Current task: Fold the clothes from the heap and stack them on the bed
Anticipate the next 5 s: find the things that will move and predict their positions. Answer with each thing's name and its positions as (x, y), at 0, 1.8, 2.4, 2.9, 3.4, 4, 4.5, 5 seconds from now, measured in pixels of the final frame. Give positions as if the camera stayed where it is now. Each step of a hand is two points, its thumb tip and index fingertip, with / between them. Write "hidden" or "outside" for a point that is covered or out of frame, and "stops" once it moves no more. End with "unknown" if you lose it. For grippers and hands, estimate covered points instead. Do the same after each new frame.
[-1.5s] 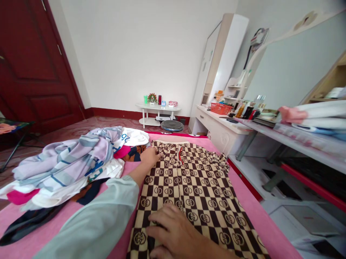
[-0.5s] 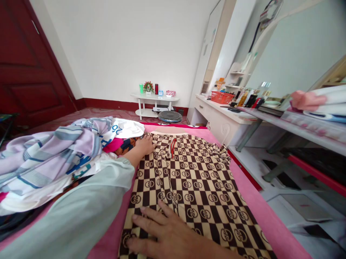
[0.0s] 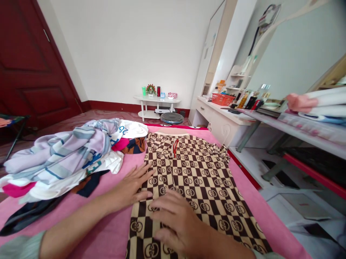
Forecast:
brown checkered and red top: (188, 187) (179, 191) (184, 204) (186, 199) (175, 198) (173, 184) stops
left hand: (152, 193)/(157, 170) (172, 187)/(172, 170) (172, 187)/(171, 172) (184, 161)/(191, 153) (175, 143)/(180, 141) (171, 155)/(172, 150) (166, 152)/(170, 149) (168, 155)/(170, 158)
right hand: (156, 234)/(151, 217) (191, 139)/(191, 143) (241, 232)/(248, 229) (257, 256)/outside outside (197, 145)/(195, 144) (187, 135)/(186, 132) (179, 139)/(177, 139)

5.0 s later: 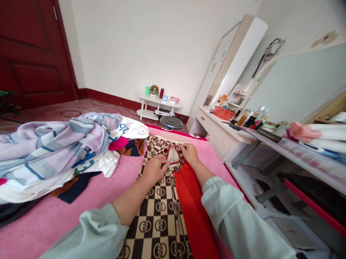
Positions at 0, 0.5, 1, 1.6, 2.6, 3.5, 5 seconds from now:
brown checkered and red top: (170, 194) (170, 194) (170, 195) (168, 214) (172, 247) (169, 252) (172, 236)
left hand: (169, 164)/(170, 166) (169, 164)/(172, 163) (163, 163)/(161, 167) (162, 165)/(161, 156) outside unknown
right hand: (181, 147)/(178, 146) (176, 142)/(174, 142) (171, 157)/(170, 147) (189, 191)/(184, 187) outside outside (210, 195)/(201, 193)

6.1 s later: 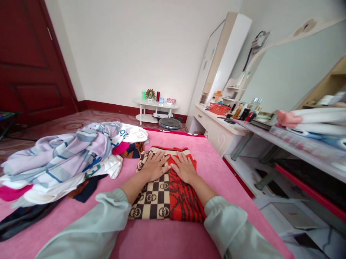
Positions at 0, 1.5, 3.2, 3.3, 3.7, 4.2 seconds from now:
brown checkered and red top: (169, 186) (170, 187) (180, 186) (180, 184) (177, 184) (177, 181)
left hand: (170, 166)/(170, 157) (153, 203)/(162, 188) (168, 213)/(171, 217) (162, 203)/(164, 200) (156, 166)/(150, 160) (151, 158)/(149, 151)
right hand: (172, 164)/(172, 156) (175, 170)/(175, 164) (209, 170)/(208, 164) (209, 169)/(209, 164) (197, 172)/(196, 163) (204, 167)/(203, 156)

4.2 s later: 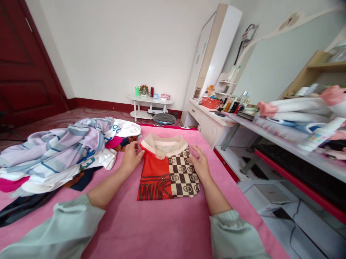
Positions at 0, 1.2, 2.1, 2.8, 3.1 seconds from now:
left hand: (143, 150)/(141, 143) (153, 183)/(158, 176) (159, 181)/(165, 170) (158, 200)/(166, 170) (148, 170)/(145, 161)
right hand: (192, 155)/(192, 146) (194, 182)/(193, 176) (186, 154)/(189, 147) (194, 175)/(195, 170) (188, 167)/(196, 160)

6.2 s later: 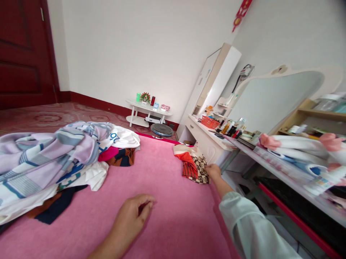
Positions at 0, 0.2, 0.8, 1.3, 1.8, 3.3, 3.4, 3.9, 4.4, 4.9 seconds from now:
brown checkered and red top: (192, 163) (190, 164) (188, 160) (186, 161) (190, 163) (197, 170) stops
left hand: (152, 203)/(157, 205) (152, 204)/(158, 206) (152, 205)/(157, 208) (151, 206)/(157, 207) (151, 206)/(157, 208) (163, 229)/(165, 230) (177, 251)/(178, 253) outside outside outside
right hand: (205, 163)/(205, 163) (194, 155)/(193, 153) (185, 147)/(185, 144) (199, 181)/(196, 169) (213, 182)/(204, 171) (157, 206)/(158, 192) (156, 204)/(157, 192) (154, 206)/(157, 192) (152, 211)/(158, 189) (149, 220)/(157, 187)

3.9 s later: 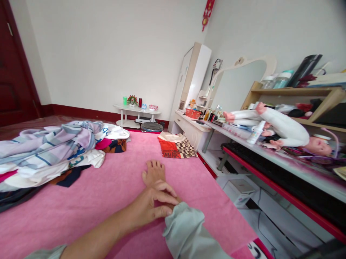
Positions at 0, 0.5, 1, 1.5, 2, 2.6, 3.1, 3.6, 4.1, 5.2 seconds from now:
lavender plaid garment: (51, 142) (51, 142) (51, 142) (51, 142) (51, 142) (63, 140) (103, 129) (118, 164) (121, 166) (138, 183)
left hand: (177, 212)/(185, 208) (176, 226)/(181, 233) outside/(184, 227) (167, 231)/(175, 225) (153, 222)/(165, 212) (70, 147)/(67, 138) (108, 122)/(109, 120) (129, 169)/(125, 161) (150, 186)/(145, 185) (132, 181)/(138, 166)
right hand: (144, 171)/(146, 164) (143, 174)/(147, 163) (141, 180)/(147, 162) (141, 178)/(147, 163) (142, 176)/(147, 163) (143, 174)/(147, 163) (144, 172)/(148, 162) (159, 158)/(156, 156) (157, 156)/(152, 158) (168, 150)/(170, 148)

